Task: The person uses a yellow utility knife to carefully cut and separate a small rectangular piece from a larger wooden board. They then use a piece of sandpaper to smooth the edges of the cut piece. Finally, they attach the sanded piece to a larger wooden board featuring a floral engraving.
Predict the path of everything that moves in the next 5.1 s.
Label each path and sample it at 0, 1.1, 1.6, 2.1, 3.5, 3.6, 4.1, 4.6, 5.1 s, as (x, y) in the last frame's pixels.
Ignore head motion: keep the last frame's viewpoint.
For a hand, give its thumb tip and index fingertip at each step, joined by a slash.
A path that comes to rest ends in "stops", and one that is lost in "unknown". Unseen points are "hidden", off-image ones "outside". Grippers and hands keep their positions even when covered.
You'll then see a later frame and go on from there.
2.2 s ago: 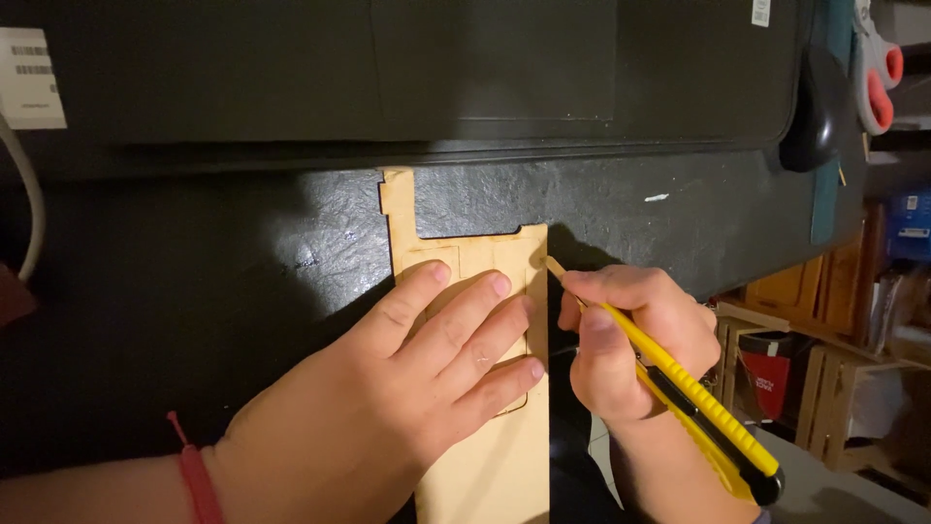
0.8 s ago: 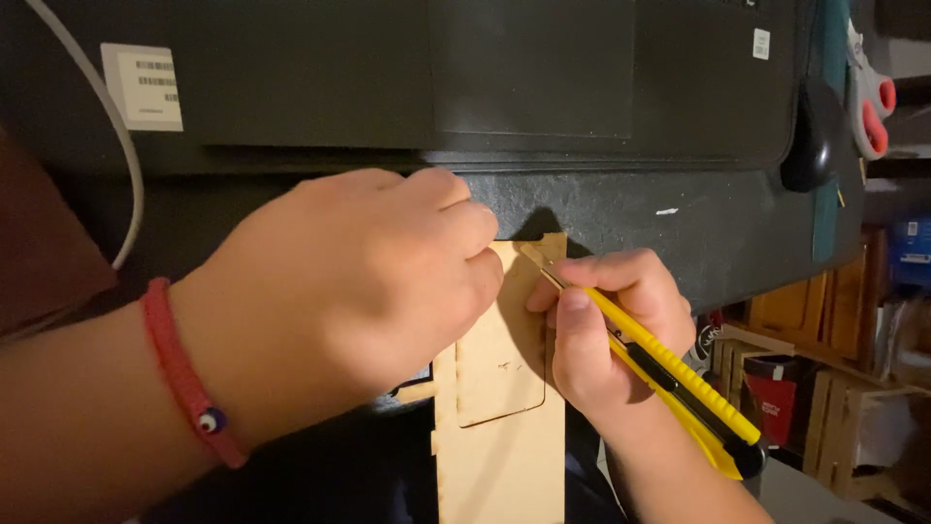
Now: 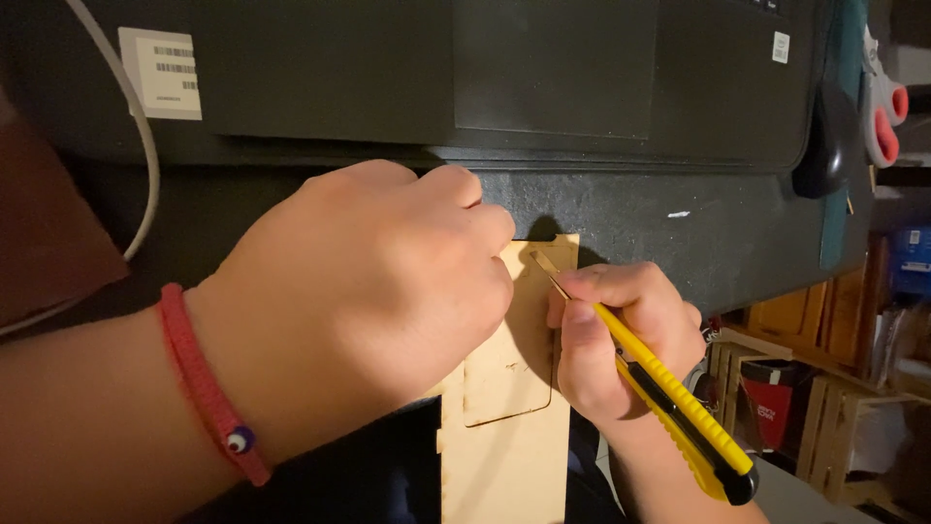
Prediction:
yellow utility knife: (662, 390) (687, 401) (744, 281) (699, 269) (710, 275) (711, 276) (706, 269) (706, 276) (714, 274)
left hand: (451, 278)/(413, 337) (447, 287)/(420, 337) (442, 282)/(411, 329) (426, 272)/(409, 329) (408, 265)/(406, 321) (416, 266)/(406, 324) (411, 258)/(404, 330) (408, 256)/(401, 328) (393, 259)/(399, 323)
right hand: (582, 293)/(570, 293) (595, 318)/(576, 313) (643, 298)/(619, 267) (581, 288)/(565, 261) (594, 298)/(578, 271) (596, 298)/(577, 271) (600, 297)/(573, 267) (595, 302)/(573, 276) (600, 302)/(582, 274)

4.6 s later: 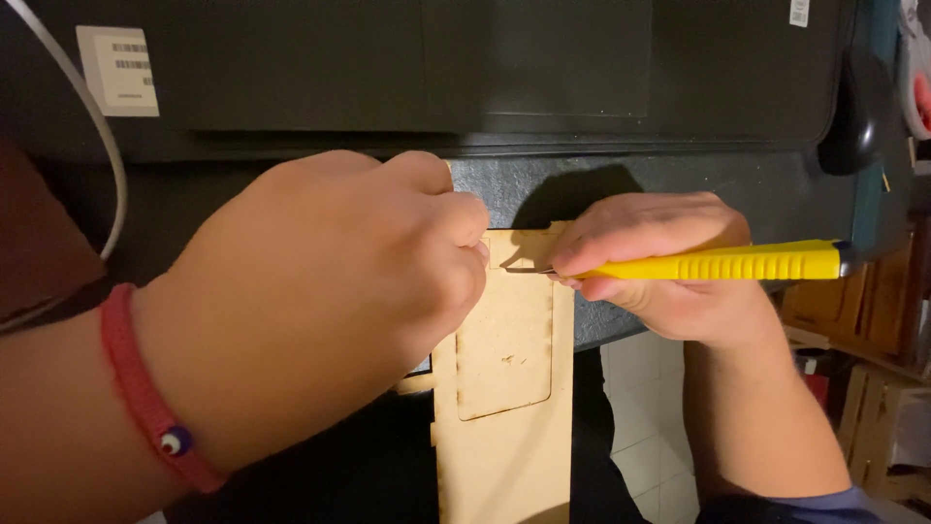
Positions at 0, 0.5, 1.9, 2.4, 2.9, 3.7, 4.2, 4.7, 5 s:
yellow utility knife: (701, 265) (710, 263) (693, 271) (702, 262) (707, 262) (783, 221) (747, 259) (649, 318) (637, 291)
left hand: (390, 250)/(383, 323) (374, 253)/(380, 319) (401, 259)/(388, 322) (393, 252)/(385, 320) (398, 264)/(386, 318) (451, 317)/(453, 293) (495, 433)/(547, 385) (498, 453)/(540, 384) (494, 438)/(535, 378)
right hand: (582, 294)/(561, 267) (590, 294)/(572, 264) (578, 298)/(555, 271) (589, 289)/(570, 261) (591, 292)/(574, 262) (700, 218)/(666, 211) (665, 242)/(628, 229) (546, 280)/(524, 266) (521, 284)/(503, 278)

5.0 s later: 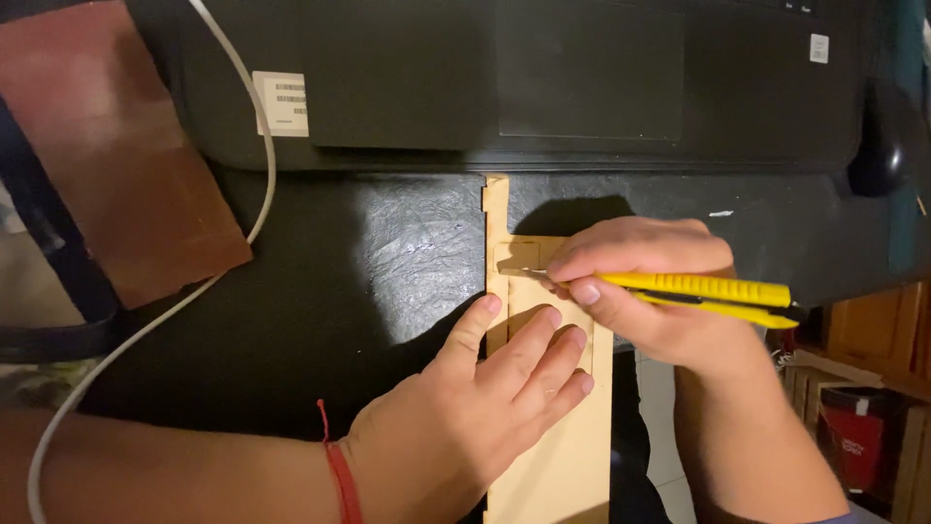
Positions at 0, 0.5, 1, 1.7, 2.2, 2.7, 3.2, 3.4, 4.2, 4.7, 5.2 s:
yellow utility knife: (673, 290) (678, 274) (711, 242) (772, 318) (731, 273) (768, 254) stops
large notched wooden board: (553, 384) (549, 379) (549, 379) (563, 409) outside (636, 135) (681, 99) (684, 75) (653, 37) (649, 36) (647, 41)
small wooden piece with two tabs: hidden hidden hidden hidden hidden hidden (846, 417) (855, 441) hidden hidden hidden
left hand: (540, 427)/(577, 372) (530, 429)/(582, 378) (521, 517)/(502, 516) (578, 446)/(612, 429) outside (712, 255)/(676, 148) (701, 237)/(717, 152) (706, 181)/(715, 111) (667, 82)/(690, 26) (696, 101)/(724, 53) (688, 149)/(699, 84)
right hand: (569, 281)/(553, 276) (576, 292)/(562, 279) (643, 260)/(612, 245) (735, 264)/(750, 256) (772, 283)/(774, 221) (674, 356)/(682, 285) (674, 310)/(671, 260) (808, 323)/(680, 217) (699, 357)/(708, 255) (684, 320)/(710, 272) (690, 308)/(718, 267)

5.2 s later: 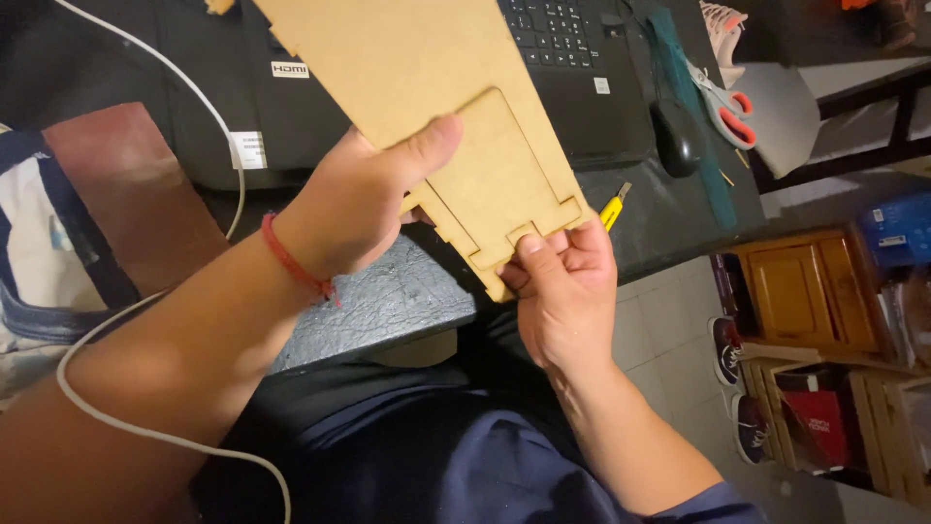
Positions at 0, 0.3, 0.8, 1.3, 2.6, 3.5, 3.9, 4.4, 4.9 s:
large notched wooden board: (436, 80) (430, 73) (425, 82) (407, 44) hidden hidden hidden hidden hidden
small wooden piece with two tabs: (499, 178) (488, 187) (495, 182) (478, 252) (499, 242) (422, 285) (422, 285) (422, 282) (546, 419)
reddish-brown sandpaper: (134, 192) (134, 192) (134, 192) (134, 192) (134, 192) (221, 214) (535, 380) (607, 348) (628, 384)
left hand: (454, 120)/(477, 99) (435, 105)/(462, 85) (457, 121)/(474, 96) (419, 99)/(471, 130) outside (131, 335)/(195, 282) (519, 442)/(525, 398) (465, 381)/(460, 287) (514, 419)/(498, 406)
right hand: (528, 235)/(544, 210) (517, 241)/(545, 216) (598, 244)/(587, 205) (524, 233)/(554, 194) (539, 245)/(543, 214) (552, 319)/(544, 293) (545, 407)/(512, 387) (632, 373)/(630, 340) (630, 391)/(627, 379)

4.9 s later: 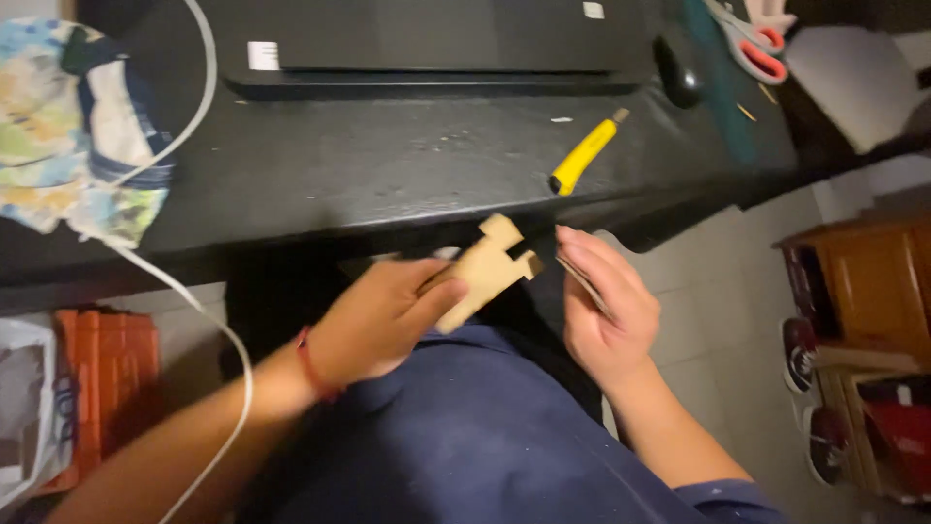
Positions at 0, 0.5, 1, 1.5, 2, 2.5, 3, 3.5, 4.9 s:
small wooden piece with two tabs: (480, 274) (441, 315) (404, 305) (377, 304) (402, 338) (410, 346) (407, 335) (410, 321) (408, 300)
reddish-brown sandpaper: (585, 279) (508, 277) (447, 278) (436, 266) (475, 263) (492, 273) (497, 263) (489, 283) (467, 264)
left hand: (461, 285)/(459, 288) (434, 323)/(433, 337) (401, 326)/(395, 319) (376, 322)/(369, 323) (400, 343)/(394, 351) (401, 348)/(399, 362) (400, 333)/(397, 352) (409, 331)/(406, 337) (413, 311)/(412, 299)
right hand: (569, 265)/(562, 248) (499, 308)/(475, 291) (450, 279)/(434, 258) (444, 270)/(424, 253) (454, 322)/(427, 312) (473, 326)/(443, 312) (479, 307)/(453, 291) (457, 311)/(437, 302) (429, 291)/(414, 280)

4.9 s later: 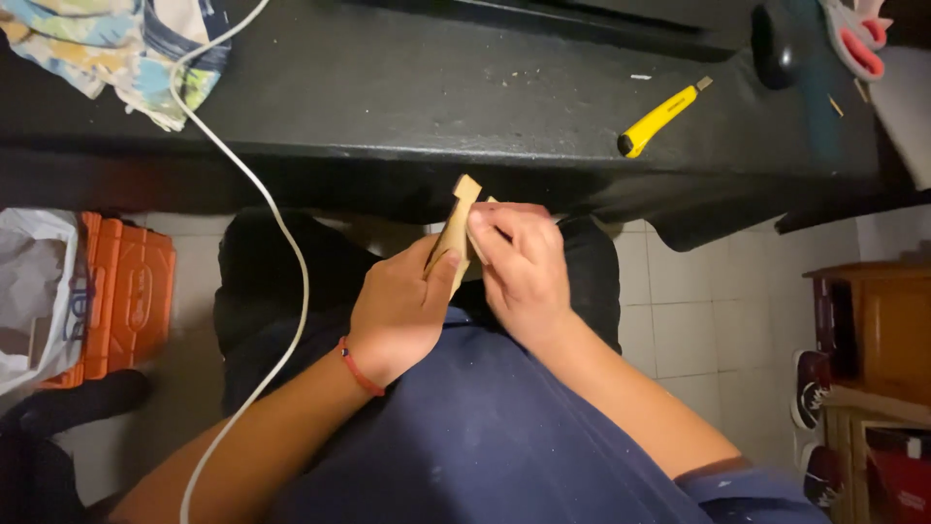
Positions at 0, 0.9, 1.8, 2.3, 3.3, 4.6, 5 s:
small wooden piece with two tabs: (455, 237) (457, 255) (458, 294) (462, 308) (452, 321) (446, 317) (465, 267)
reddish-brown sandpaper: (521, 213) (554, 201) (519, 260) (525, 266) (536, 209) (492, 266) (558, 196)
left hand: (456, 251)/(452, 245) (443, 261)/(440, 261) (448, 289)/(451, 306) (449, 297)/(452, 323) (452, 301)/(440, 316) (460, 292)/(460, 294) (456, 279)/(479, 239)
right hand: (477, 233)/(465, 217) (496, 250)/(480, 229) (514, 266)/(510, 257) (508, 265)/(509, 258) (527, 275)/(485, 267) (512, 281)/(490, 273) (524, 242)/(511, 225)

